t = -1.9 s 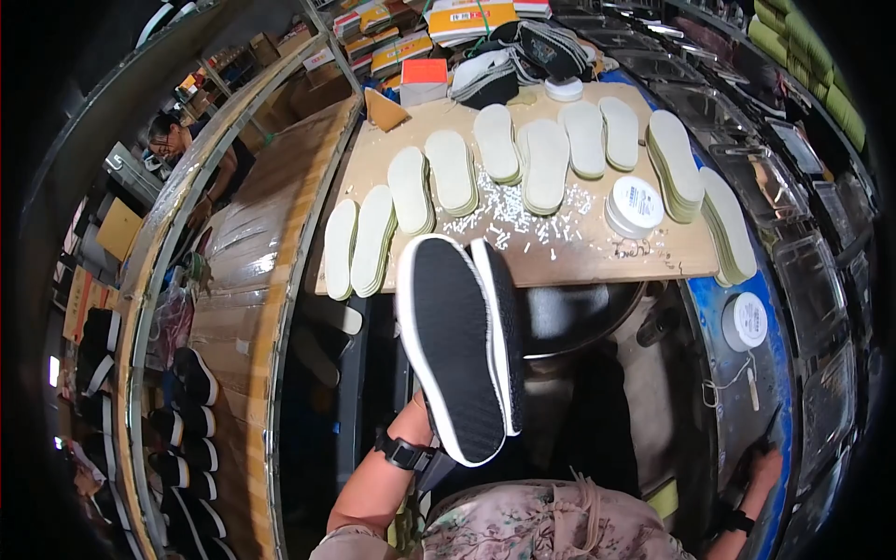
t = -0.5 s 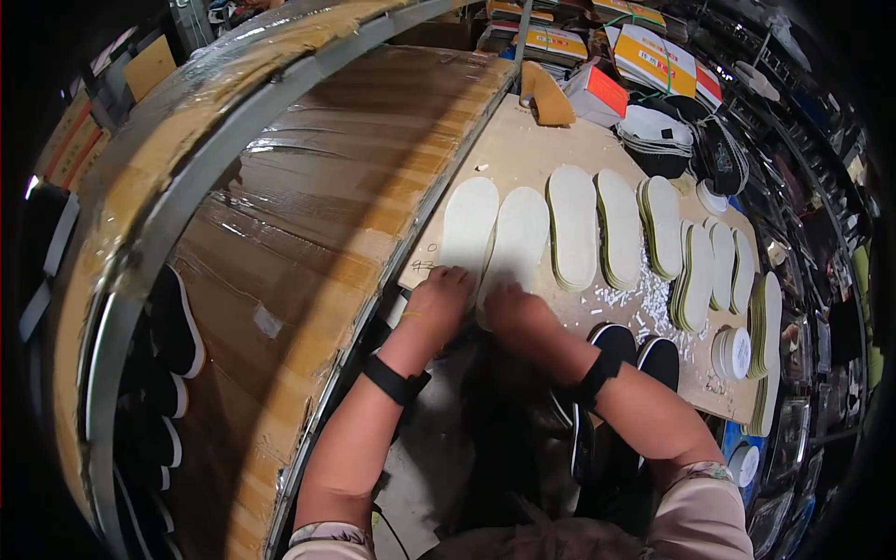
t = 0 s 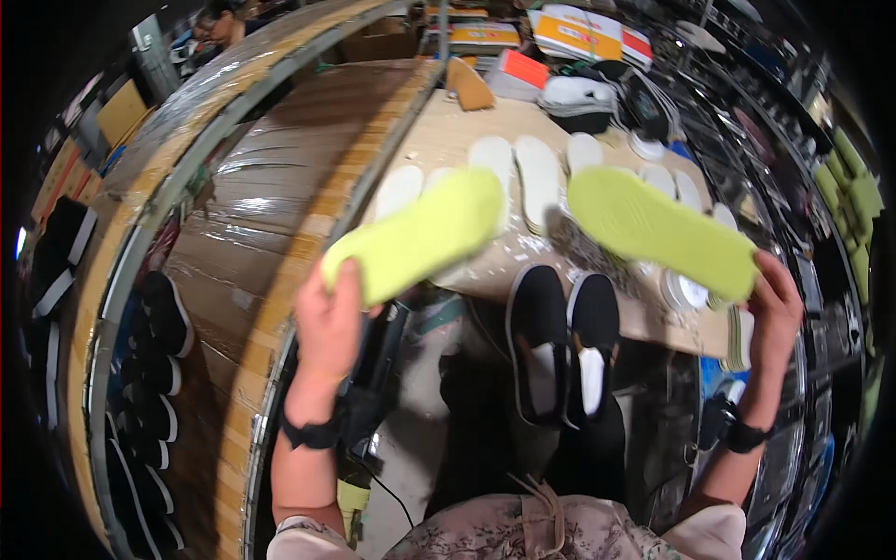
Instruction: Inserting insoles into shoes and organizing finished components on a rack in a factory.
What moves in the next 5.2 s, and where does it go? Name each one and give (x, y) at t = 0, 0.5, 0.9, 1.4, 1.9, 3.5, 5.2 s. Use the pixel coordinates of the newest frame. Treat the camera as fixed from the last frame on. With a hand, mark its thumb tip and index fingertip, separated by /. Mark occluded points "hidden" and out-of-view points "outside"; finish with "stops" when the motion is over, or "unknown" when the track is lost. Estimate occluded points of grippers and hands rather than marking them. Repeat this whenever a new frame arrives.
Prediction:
black slip-on shoe: (539, 343) (539, 343) (539, 343) (531, 323) (536, 314) hidden hidden
white and green insole: (414, 235) (646, 445) (599, 412) (539, 346) (544, 381) hidden hidden
white and green insole: (661, 232) (667, 442) (631, 404) hidden hidden hidden hidden
left hand: (355, 263)/(369, 255) (563, 493)/(580, 459) (532, 463)/(552, 431) (529, 377)/(529, 371) (551, 368)/(548, 366) unknown
right hand: (760, 275)/(757, 253) (616, 502)/(614, 490) (606, 448)/(602, 431) (589, 410)/(590, 407) (567, 389)/(571, 388) (540, 434)/(539, 424) outside

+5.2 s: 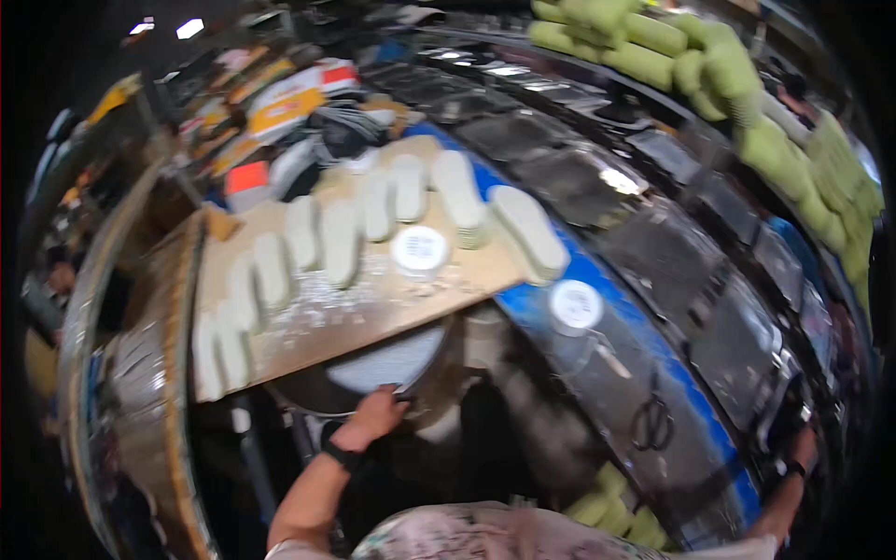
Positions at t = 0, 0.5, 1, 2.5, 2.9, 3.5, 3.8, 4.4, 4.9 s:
black slip-on shoe: hidden (778, 402) (648, 288) (290, 345) (279, 360) (291, 421) (298, 406) (316, 378) (307, 403)
black slip-on shoe: hidden (791, 436) (685, 349) (347, 370) (331, 386) (286, 496) (301, 483) (322, 463) (265, 434)
black scissors: (652, 417) (652, 417) (652, 417) (646, 383) (663, 402) (291, 417) (302, 417) (320, 414) (638, 391)
left hand: (405, 404)/(396, 389) (388, 404)/(376, 384) (398, 391)/(402, 375) (324, 372)/(316, 367) (302, 404)/(294, 389) (264, 478)/(277, 456) (279, 468)/(293, 454) (310, 461)/(320, 451) (278, 452)/(288, 442)
right hand: (792, 423)/(797, 408) (771, 432)/(777, 428) (637, 400)/(653, 405) (634, 406)/(639, 397) (660, 426)/(682, 399) (311, 440)/(311, 406) (322, 441)/(324, 412) (341, 438)/(344, 406) (641, 396)/(652, 373)

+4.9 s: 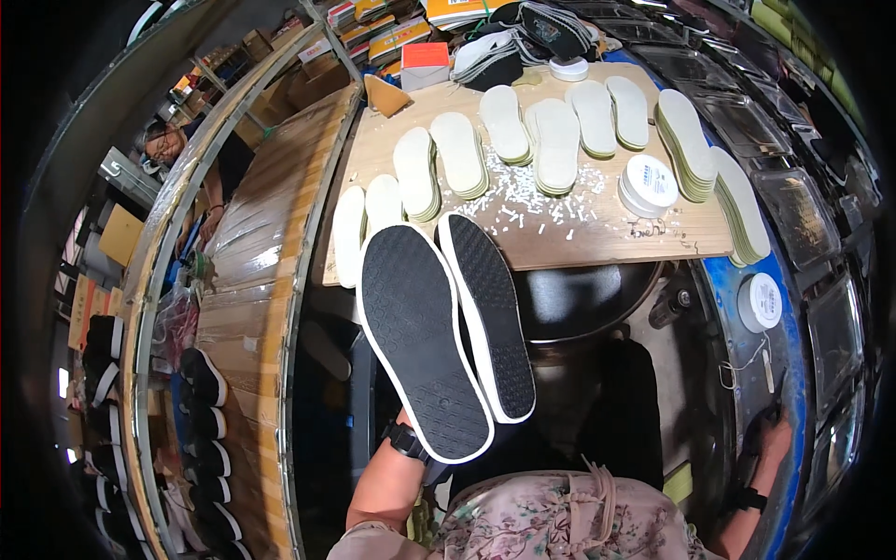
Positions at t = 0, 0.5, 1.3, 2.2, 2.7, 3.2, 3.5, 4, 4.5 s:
black slip-on shoe: (489, 315) (478, 283) (490, 301) (490, 301) (490, 301) (486, 293) (493, 294) (480, 289) (482, 290)
black slip-on shoe: (421, 340) (543, 297) (552, 289) (552, 289) (552, 289) (552, 284) (558, 284) (549, 281) (551, 292)
white and green insole: (592, 115) (592, 115) (590, 108) (467, 82) (486, 375) (487, 311) (500, 310) (488, 308) hidden
white and green insole: (629, 111) (629, 111) (625, 103) (686, 89) (581, 376) (551, 333) (561, 317) (557, 307) hidden
left hand: (439, 369)/(455, 358) (514, 319)/(501, 316) (607, 165)/(594, 142) (409, 101)/(425, 106) (471, 444)/(467, 422) (499, 348)/(499, 342) (509, 354)/(507, 351) (497, 353)/(495, 325) (511, 315)/(496, 275)
right hand: (769, 423)/(784, 406) (591, 343)/(595, 304) (637, 155)/(634, 139) (768, 135)/(766, 123) (655, 445)/(641, 437) (577, 374)/(570, 362) (579, 347)/(578, 344) (557, 343)/(551, 319) (624, 313)/(623, 284)

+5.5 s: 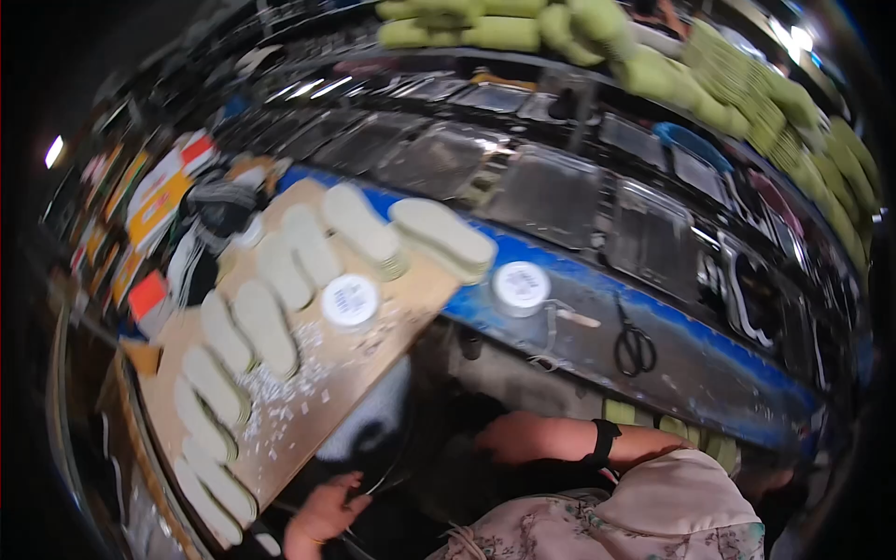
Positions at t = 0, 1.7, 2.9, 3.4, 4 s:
black slip-on shoe: hidden hidden (320, 467) (321, 464) (279, 469)
black slip-on shoe: hidden hidden (340, 427) (348, 436) (347, 494)
black scissors: (631, 343) (631, 343) (631, 343) (618, 346) (603, 350)
left hand: (365, 503)/(355, 481) outside (330, 501)/(307, 496) (355, 463)/(354, 473) (345, 535)/(324, 515)

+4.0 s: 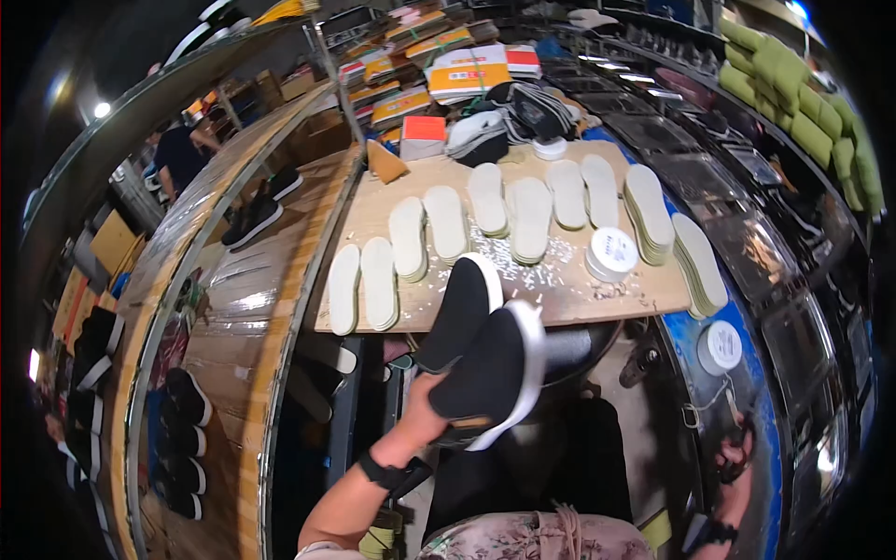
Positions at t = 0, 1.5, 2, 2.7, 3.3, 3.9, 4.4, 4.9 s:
black slip-on shoe: (459, 311) (503, 364) (503, 374) (462, 333) stops
black slip-on shoe: (493, 372) (463, 426) (429, 388) (519, 338) stops
white and green insole: (407, 235) (407, 235) (407, 235) (407, 235) (407, 224) (360, 227) (454, 390) (458, 401)
white and green insole: (447, 221) (447, 221) (447, 221) (447, 221) (446, 216) (553, 182) (511, 392) (520, 401)
black scissors: (734, 448) (539, 398) (749, 469) hidden hidden hidden hidden hidden
left hand: (467, 392)/(472, 365) (464, 433)/(477, 420) (474, 402)/(488, 393) (487, 360)/(480, 348) (425, 267)/(421, 252) (310, 249)/(317, 246) (426, 457)/(415, 446) (469, 469)/(474, 441)
right hand: (728, 454)/(734, 428) (541, 416)/(552, 386) (748, 468)/(762, 457) (541, 349)/(537, 320) (461, 257)/(459, 249) (633, 173)/(634, 164) (550, 463)/(540, 444) (543, 465)/(526, 450)

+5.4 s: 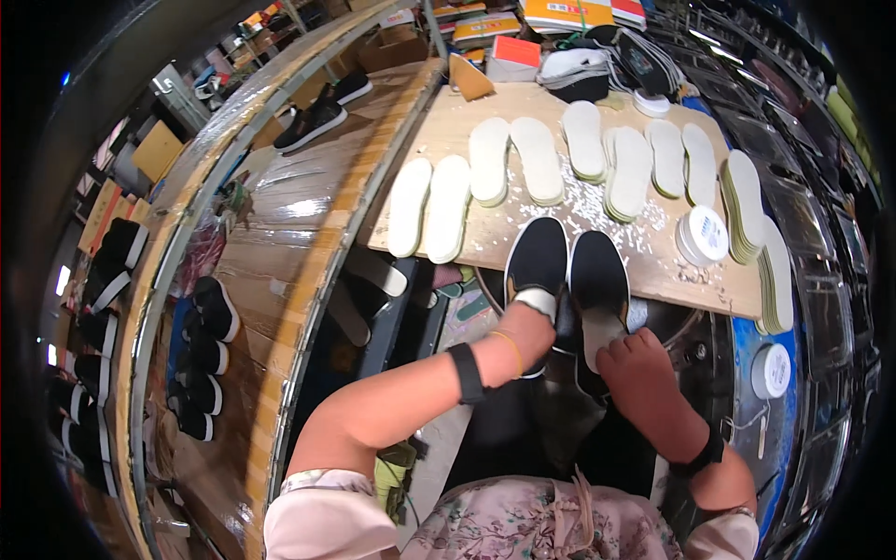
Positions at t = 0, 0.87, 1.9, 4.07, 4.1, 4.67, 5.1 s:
black slip-on shoe: (533, 284) (537, 281) (358, 96) (289, 178) stops
black slip-on shoe: (599, 301) (604, 294) (339, 99) (269, 173) stops
black slip-on shoe: hidden hidden hidden (615, 312) (615, 312) (615, 312) (597, 320)
black scissors: hidden hidden hidden (756, 520) (756, 520) (738, 515) (748, 501)
left hand: (531, 344)/(532, 340) (536, 334)/(544, 316) (353, 124)/(355, 121) (561, 310)/(523, 283) (554, 312)/(519, 287) (586, 324)/(537, 330) (568, 319)/(555, 319)
right hand: (616, 368)/(614, 365) (599, 352)/(593, 329) (651, 382)/(656, 357) (581, 368)/(585, 364) (579, 368)/(582, 364) (737, 532)/(740, 535) (741, 520)/(758, 512)

